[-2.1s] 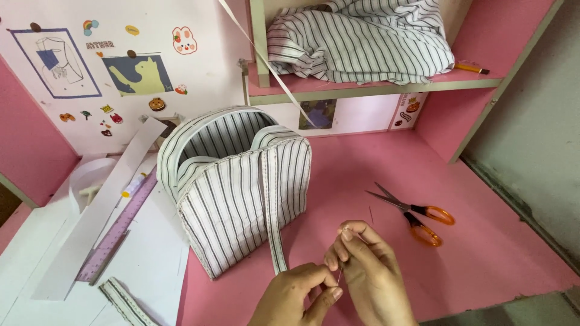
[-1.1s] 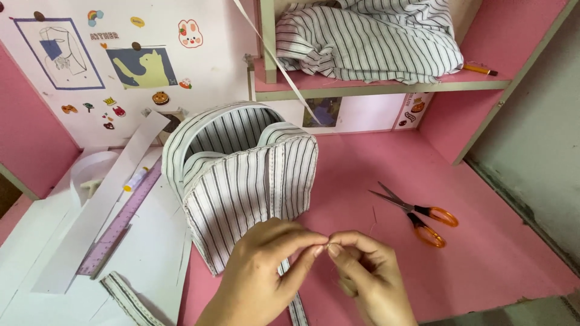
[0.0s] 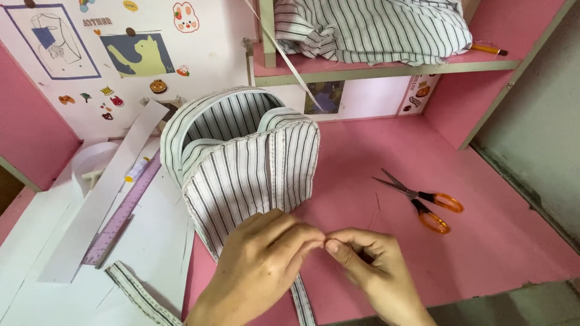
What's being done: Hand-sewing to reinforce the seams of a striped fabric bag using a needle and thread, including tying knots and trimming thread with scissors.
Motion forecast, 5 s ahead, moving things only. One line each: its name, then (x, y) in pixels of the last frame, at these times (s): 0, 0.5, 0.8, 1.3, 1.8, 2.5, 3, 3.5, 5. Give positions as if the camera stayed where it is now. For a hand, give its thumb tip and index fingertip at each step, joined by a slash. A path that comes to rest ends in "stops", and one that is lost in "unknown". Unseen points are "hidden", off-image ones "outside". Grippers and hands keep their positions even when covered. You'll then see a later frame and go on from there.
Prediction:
needle with thin thread: (325, 240) (323, 238) (319, 238) (322, 231) (326, 244) (317, 237) (319, 237) (313, 240) (309, 238)
left hand: (315, 237)/(317, 235) (315, 240)/(315, 227) (301, 233)/(304, 237) (309, 235)/(306, 237) (304, 240)/(310, 241) (300, 239)/(308, 233) (306, 244)/(313, 232) (303, 244)/(301, 242) (298, 231)/(299, 229)
right hand: (326, 246)/(315, 246) (329, 241)/(321, 242) (330, 242)/(321, 245) (336, 235)/(324, 230) (312, 252)/(306, 244) (322, 243)/(312, 246) (323, 243)/(315, 238) (318, 246)/(312, 238) (317, 249)/(310, 249)

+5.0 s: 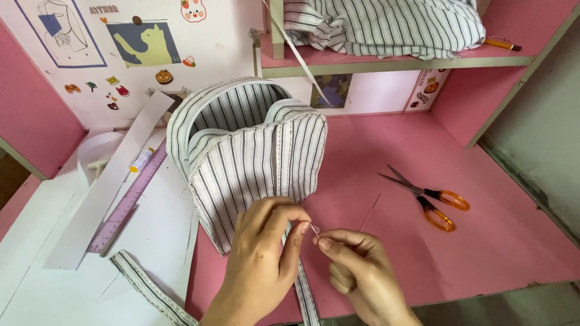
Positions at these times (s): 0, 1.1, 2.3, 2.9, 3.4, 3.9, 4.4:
needle with thin thread: (315, 232) (336, 242) (322, 253) (324, 242) (329, 228) (330, 232) (322, 233)
left hand: (305, 224)/(306, 222) (330, 258)/(334, 269) (318, 249)/(323, 246) (315, 236)/(321, 228) (331, 245)/(317, 193) (326, 251)/(306, 228) (315, 238)/(315, 208)
right hand: (322, 244)/(315, 243) (336, 233)/(332, 230) (324, 258)/(318, 259) (327, 252)/(323, 251) (333, 233)/(331, 233) (334, 231)/(333, 228) (328, 235)/(324, 232)

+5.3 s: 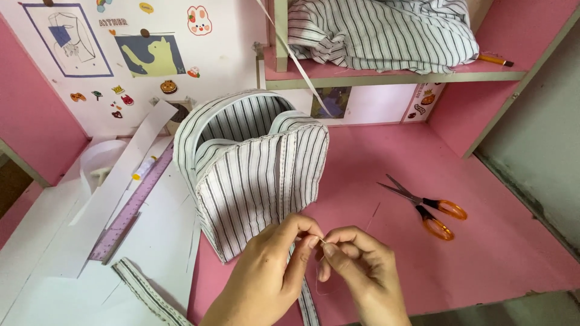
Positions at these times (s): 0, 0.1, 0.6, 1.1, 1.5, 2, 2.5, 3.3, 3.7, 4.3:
orange-handled scissors: (421, 203) (421, 203) (421, 203) (421, 203) (421, 203) (425, 205) (429, 220) (422, 296) (419, 292) (441, 227)
needle with thin thread: (323, 242) (322, 242) (323, 242) (334, 235) (330, 234) (342, 269) (365, 262) (394, 264) (393, 258) (360, 276)
left hand: (314, 240)/(317, 241) (315, 240)/(318, 239) (311, 241)/(317, 237) (308, 246)/(315, 224) (330, 240)/(332, 228) (315, 223)/(320, 220) (362, 248)/(358, 235) (381, 269)/(356, 257) (386, 266)/(356, 254) (347, 230)/(328, 223)
right hand: (325, 247)/(319, 250) (326, 248)/(319, 250) (321, 247)/(315, 252) (337, 234)/(334, 240) (332, 242)/(323, 239) (433, 222)/(428, 200) (449, 237)/(449, 233) outside/(415, 276) (423, 310)/(418, 272) (444, 241)/(436, 229)

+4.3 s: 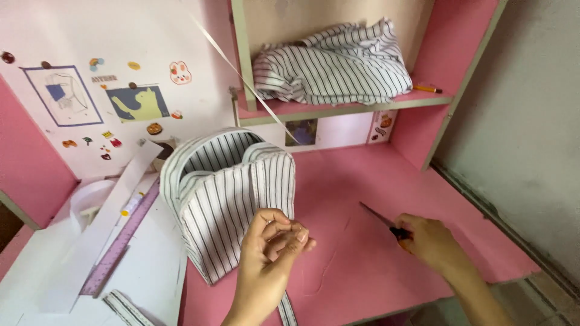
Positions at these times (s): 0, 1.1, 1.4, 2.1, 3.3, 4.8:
striped fabric bag: (229, 203) (229, 203) (229, 203) (229, 206) (244, 187) (256, 164)
orange-handled scissors: (397, 231) hidden hidden (382, 230) hidden hidden
needle with thin thread: (317, 272) (272, 248) (287, 253) hidden hidden hidden
striped fabric strap: (127, 309) (127, 309) (127, 309) hidden hidden (183, 134)
left hand: (305, 235)/(290, 230) (185, 275)/(174, 262) (178, 276)/(161, 277) (134, 296)/(114, 289) (227, 122)/(229, 120) (223, 132)/(222, 127)
right hand: (403, 244)/(397, 234) (359, 197)/(348, 189) (357, 207)/(348, 192) (273, 155)/(273, 152) (253, 139)/(253, 123) (250, 128)/(249, 124)

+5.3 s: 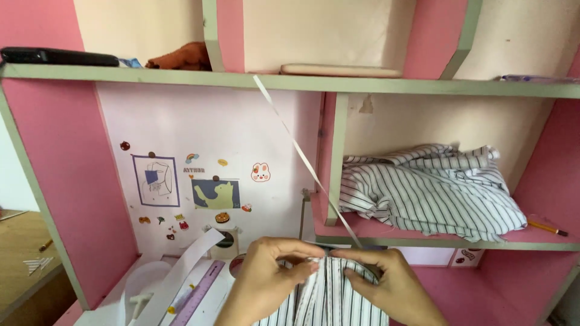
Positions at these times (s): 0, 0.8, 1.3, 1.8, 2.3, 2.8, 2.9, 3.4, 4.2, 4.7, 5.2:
striped fabric bag: (326, 297) (328, 303) (326, 312) (326, 313) (326, 314) (331, 315) (334, 315) (335, 319) (329, 324) outside outside
striped fabric strap: (310, 294) (310, 291) (310, 303) (308, 304) (310, 305) (318, 306) (322, 305) (327, 311) (323, 316) (321, 322) outside
left hand: (316, 262)/(325, 252) (319, 257)/(319, 234) (318, 257)/(321, 240) (317, 257)/(323, 248) (316, 259)/(328, 254) (319, 253)/(321, 238) (324, 259)/(325, 239) (330, 270)/(329, 268) stops
right hand: (346, 274)/(330, 252) (331, 266)/(327, 254) (330, 268)/(327, 254) (331, 266)/(327, 254) (327, 266)/(326, 257) (335, 271)/(332, 262) (339, 273)/(337, 261) (339, 275)/(335, 266) (340, 277)/(336, 265) (335, 274)/(332, 266) (335, 277)/(336, 266)

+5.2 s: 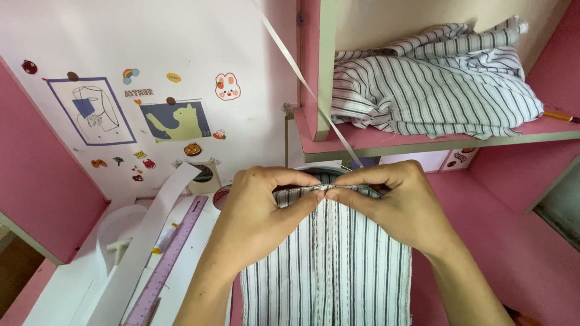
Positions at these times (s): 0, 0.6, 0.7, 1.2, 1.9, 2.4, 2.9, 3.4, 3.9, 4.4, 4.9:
striped fabric bag: (326, 254) (328, 252) (328, 251) (326, 251) (323, 250) (311, 256) (309, 255) (309, 266) (309, 271) (307, 273) (303, 263)
needle with thin thread: hidden hidden hidden hidden hidden (415, 216) (398, 152) hidden hidden hidden hidden
striped fabric strap: (320, 257) (323, 255) (321, 255) (318, 255) (309, 256) (297, 262) (296, 262) (297, 274) (293, 267) (296, 280) (298, 271)
left hand: (320, 191)/(321, 185) (317, 189)/(330, 187) (314, 188)/(327, 188) (301, 193)/(318, 190) (303, 198)/(291, 182) (284, 201)/(277, 177) (287, 194)/(280, 178) (287, 197)/(282, 179) (287, 202)/(283, 181) (288, 205)/(282, 183) (288, 205)/(280, 188)
right hand: (331, 196)/(332, 184) (337, 196)/(330, 184) (340, 195)/(330, 183) (338, 193)/(326, 185) (422, 135)/(348, 177) (418, 151)/(407, 139) (391, 169)/(378, 159) (390, 291)/(358, 254) (309, 320)/(280, 281) (320, 304)/(311, 262) (343, 236)/(340, 237)

